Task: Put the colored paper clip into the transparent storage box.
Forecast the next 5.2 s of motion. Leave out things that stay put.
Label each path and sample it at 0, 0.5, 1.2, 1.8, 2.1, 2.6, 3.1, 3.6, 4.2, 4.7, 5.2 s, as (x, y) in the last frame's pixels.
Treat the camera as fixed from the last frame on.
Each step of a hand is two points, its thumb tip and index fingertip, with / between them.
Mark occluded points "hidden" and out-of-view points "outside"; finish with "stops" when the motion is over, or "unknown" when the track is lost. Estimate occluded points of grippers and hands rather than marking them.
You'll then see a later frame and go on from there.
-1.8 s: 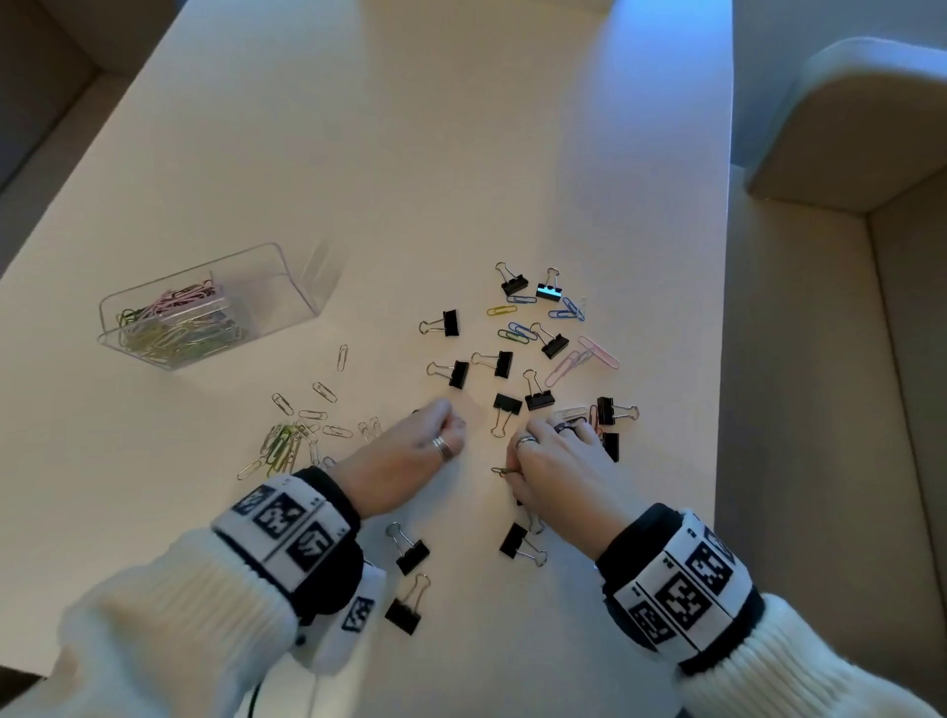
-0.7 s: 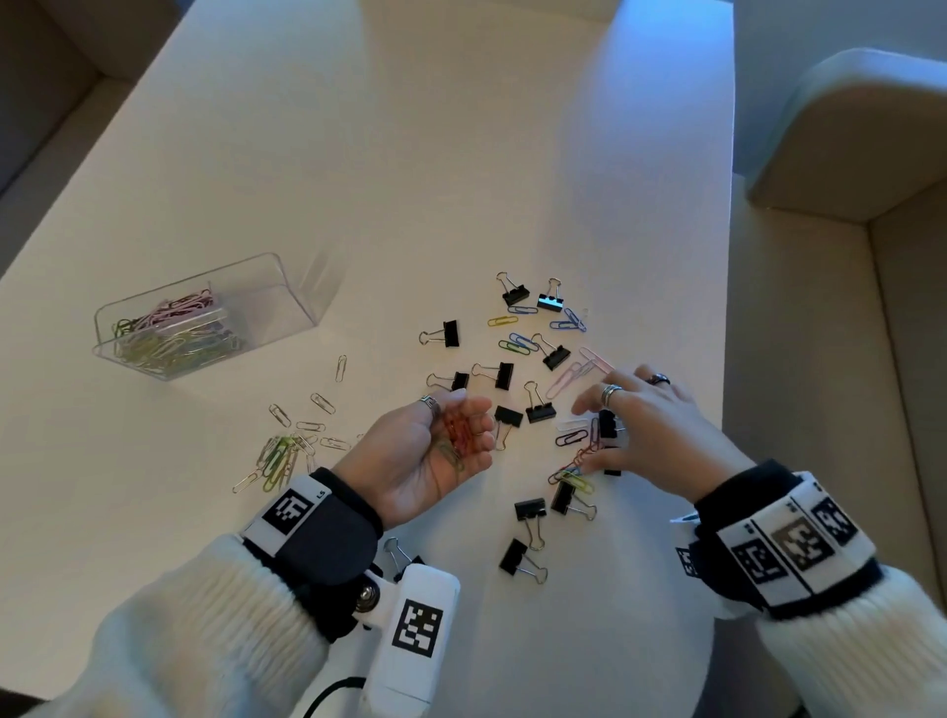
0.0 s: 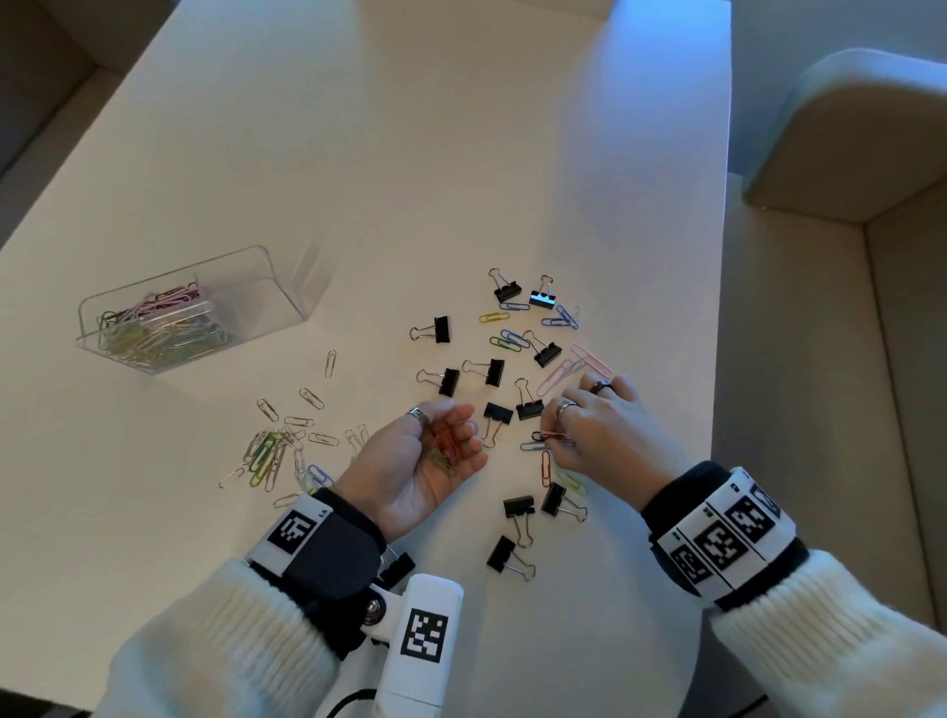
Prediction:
bunch of mostly red paper clips: (447, 446) (443, 454) (433, 448) (405, 443) (368, 435) (122, 335) (112, 292) (151, 290) (151, 290) hidden hidden
green paper clip: (440, 460) (431, 470) (422, 457) (392, 455) (349, 450) hidden hidden hidden hidden hidden hidden
pale pink paper clip: (547, 435) (535, 422) (432, 437) (399, 435) (355, 426) (80, 331) hidden hidden hidden hidden hidden
red paper clip: (546, 468) (546, 468) (546, 468) (530, 448) (370, 409) (104, 296) hidden hidden hidden hidden hidden
left hand: (456, 402)/(475, 411) (459, 419)/(495, 428) (444, 411)/(484, 419) (411, 410)/(448, 413) (366, 397)/(401, 403) (85, 301)/(126, 283) (45, 260)/(140, 271) outside/(58, 275) (98, 328)/(121, 305) (220, 286)/(237, 278) (487, 322)/(492, 305)
right hand: (556, 458)/(564, 452) (541, 446)/(549, 448) (533, 468)/(514, 434) (525, 429)/(533, 427) (378, 415)/(403, 422) (223, 324)/(216, 233) (227, 293)/(196, 244) (233, 297)/(187, 241) (238, 297)/(183, 273) (420, 262)/(420, 246) (560, 323)/(575, 299)

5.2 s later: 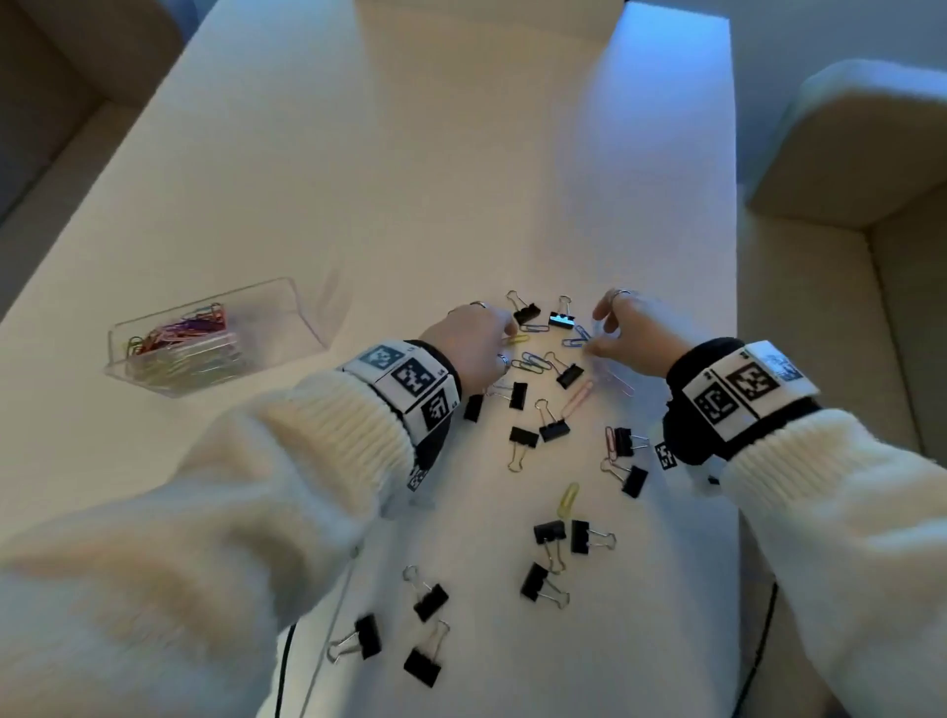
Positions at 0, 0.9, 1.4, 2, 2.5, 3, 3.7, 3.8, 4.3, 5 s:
bunch of blue and green paper clips: (530, 363) (530, 363) hidden hidden (484, 351) (485, 361) (462, 367) (462, 369) (456, 370) (444, 373)
blue paper clip: (534, 327) (534, 327) (534, 327) (534, 327) (534, 327) (534, 327) (540, 338) (540, 337) (545, 332) (448, 361)
left hand: (510, 346)/(513, 328) (521, 348)/(534, 348) (513, 358)/(539, 362) (520, 319)/(536, 322) (489, 324)/(513, 339) (486, 337)/(514, 336) (466, 331)/(478, 341) (466, 333)/(486, 341) (456, 337)/(489, 340) (442, 342)/(465, 342)
right hand: (581, 344)/(594, 319) (583, 331)/(579, 338) (583, 339)/(573, 338) (573, 343)/(568, 349) (562, 338)/(561, 344) (537, 300)/(529, 303) (552, 333)/(556, 337) (550, 333)/(556, 335) (560, 326)/(565, 331) (458, 361)/(465, 364)

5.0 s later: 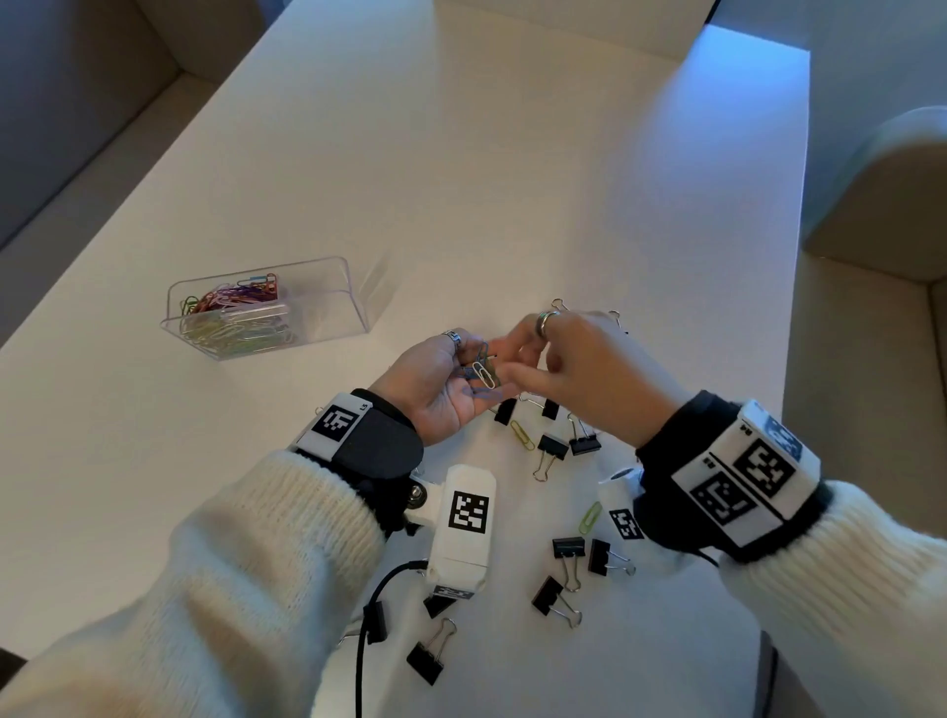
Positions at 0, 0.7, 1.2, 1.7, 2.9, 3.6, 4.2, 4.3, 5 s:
bunch of blue and green paper clips: (482, 372) (378, 377) (288, 362) (170, 304) (233, 302) hidden hidden hidden hidden
yellow paper clip: (521, 434) (513, 437) (272, 349) (174, 290) hidden hidden hidden hidden hidden
blue paper clip: (490, 360) (377, 374) hidden hidden hidden hidden hidden hidden hidden
left hand: (484, 341)/(508, 343) (384, 343)/(412, 347) (288, 331)/(323, 318) (151, 265)/(203, 264) (223, 336)/(222, 261) (226, 346)/(233, 286) stops
right hand: (501, 361)/(507, 365) (514, 435)/(521, 435) (282, 334)/(307, 344) (276, 286)/(281, 238) (280, 314)/(302, 283) (337, 307)/(335, 325) (331, 311)/(312, 312) (301, 290)/(281, 289) (273, 332)/(282, 245)

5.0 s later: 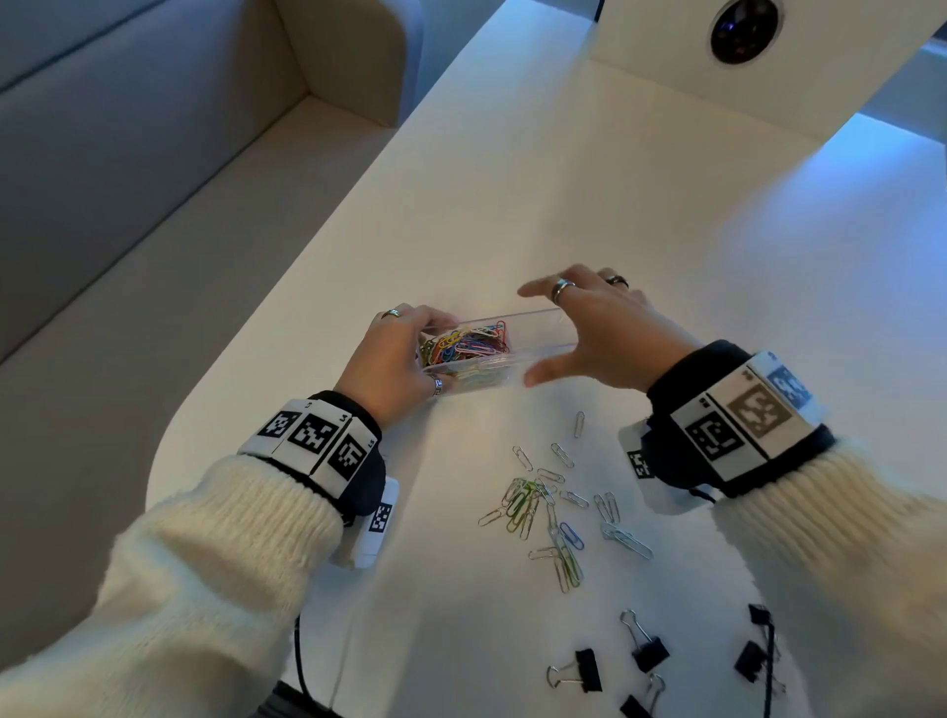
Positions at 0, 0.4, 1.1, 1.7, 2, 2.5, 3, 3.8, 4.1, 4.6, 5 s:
large pink paper clip: hidden hidden (808, 483) (806, 483) (837, 467) (787, 473) (769, 466) (751, 476) (755, 486) (745, 494) (748, 495)
large pink paper clip: hidden hidden (848, 480) (846, 478) (841, 491) (853, 471) (789, 469) (768, 481) (774, 492) (763, 500) (766, 501)
blue paper clip: hidden hidden (796, 440) (796, 440) (796, 440) (796, 440) (796, 440) (799, 447) (743, 486) hidden hidden
left hand: (456, 384)/(460, 325) (459, 377)/(457, 320) (752, 455)/(754, 432) (803, 476)/(776, 466) (834, 462)/(833, 464) (791, 440)/(814, 454) (754, 430)/(810, 447) (745, 430)/(799, 450) (749, 438)/(807, 461) (743, 442)/(780, 464) (741, 445)/(792, 470)
right hand: (518, 375)/(518, 292) (564, 335)/(564, 263) (864, 448)/(858, 438) (809, 473)/(825, 464) (826, 479)/(838, 479) (832, 467)/(824, 459) (829, 399)/(826, 406) (812, 448)/(823, 454) (818, 452)/(837, 457) (827, 538)/(816, 514) (823, 520)/(827, 523)

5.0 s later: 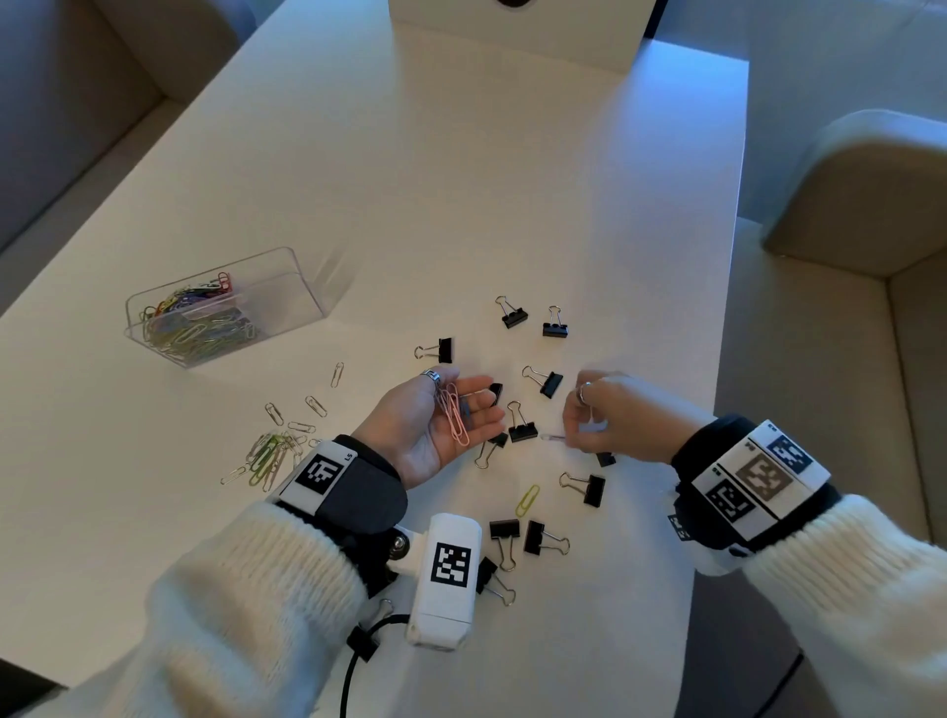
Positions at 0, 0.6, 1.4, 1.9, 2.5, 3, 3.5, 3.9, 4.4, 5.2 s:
transparent storage box: (223, 308) (223, 308) (223, 308) (223, 308) (220, 305) (213, 304) (198, 305) (194, 310) (201, 307) (193, 303)
large pink paper clip: (454, 415) (439, 413) (363, 389) hidden hidden hidden hidden hidden hidden hidden
large pink paper clip: (456, 416) (440, 414) (361, 392) hidden hidden hidden hidden hidden hidden hidden
red paper clip: (555, 437) (449, 406) hidden hidden hidden hidden hidden hidden hidden hidden
yellow-green paper clip: (528, 500) (528, 500) (392, 379) hidden hidden hidden hidden hidden hidden hidden
left hand: (461, 369)/(494, 384) (447, 370)/(481, 378) (358, 347)/(407, 348) (136, 263)/(156, 259) (169, 307)/(182, 258) (166, 329)/(162, 279) (166, 344)/(129, 276) (178, 337)/(190, 260) (180, 336)/(174, 262) (185, 332)/(165, 246)
right hand: (561, 432)/(565, 435) (521, 490)/(511, 464) (380, 360)/(390, 352) (251, 327)/(240, 232) (267, 300)/(247, 233) (238, 316)/(261, 326) (223, 287)/(220, 271) (207, 325)/(213, 300) (259, 335)/(234, 318) (230, 297)/(228, 292)

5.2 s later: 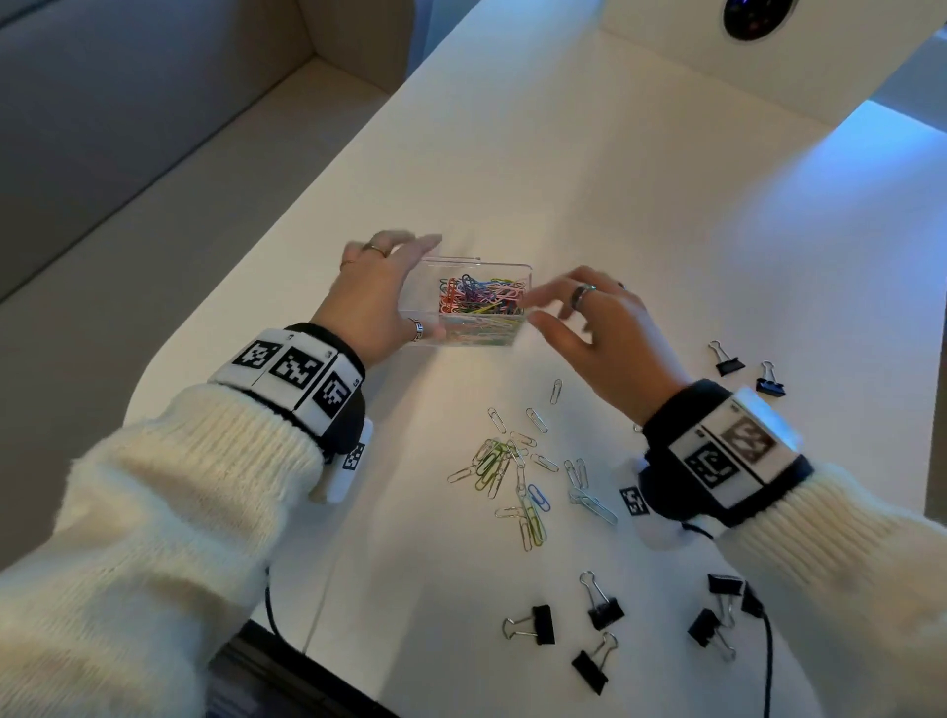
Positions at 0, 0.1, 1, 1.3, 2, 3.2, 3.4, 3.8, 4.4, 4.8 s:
bunch of pale paper clips: (493, 462) (493, 462) (526, 463) (528, 468) (533, 459) (489, 290) (472, 291) stops
left hand: (444, 326)/(438, 237) (456, 309)/(449, 223) (538, 484)/(530, 403) (534, 497)/(533, 420) (508, 451)/(513, 440) (466, 321)/(452, 236) (447, 326)/(444, 251) (444, 323)/(444, 253) (443, 323)/(442, 251) (480, 371)/(487, 325)
right hand: (530, 309)/(517, 301) (550, 371)/(538, 367) (556, 489)/(552, 396) (563, 507)/(542, 424) (523, 469)/(521, 454) (506, 305)/(501, 280) (503, 324)/(495, 299) (495, 310)/(481, 291) (482, 312)/(459, 291) (581, 390)/(575, 390)

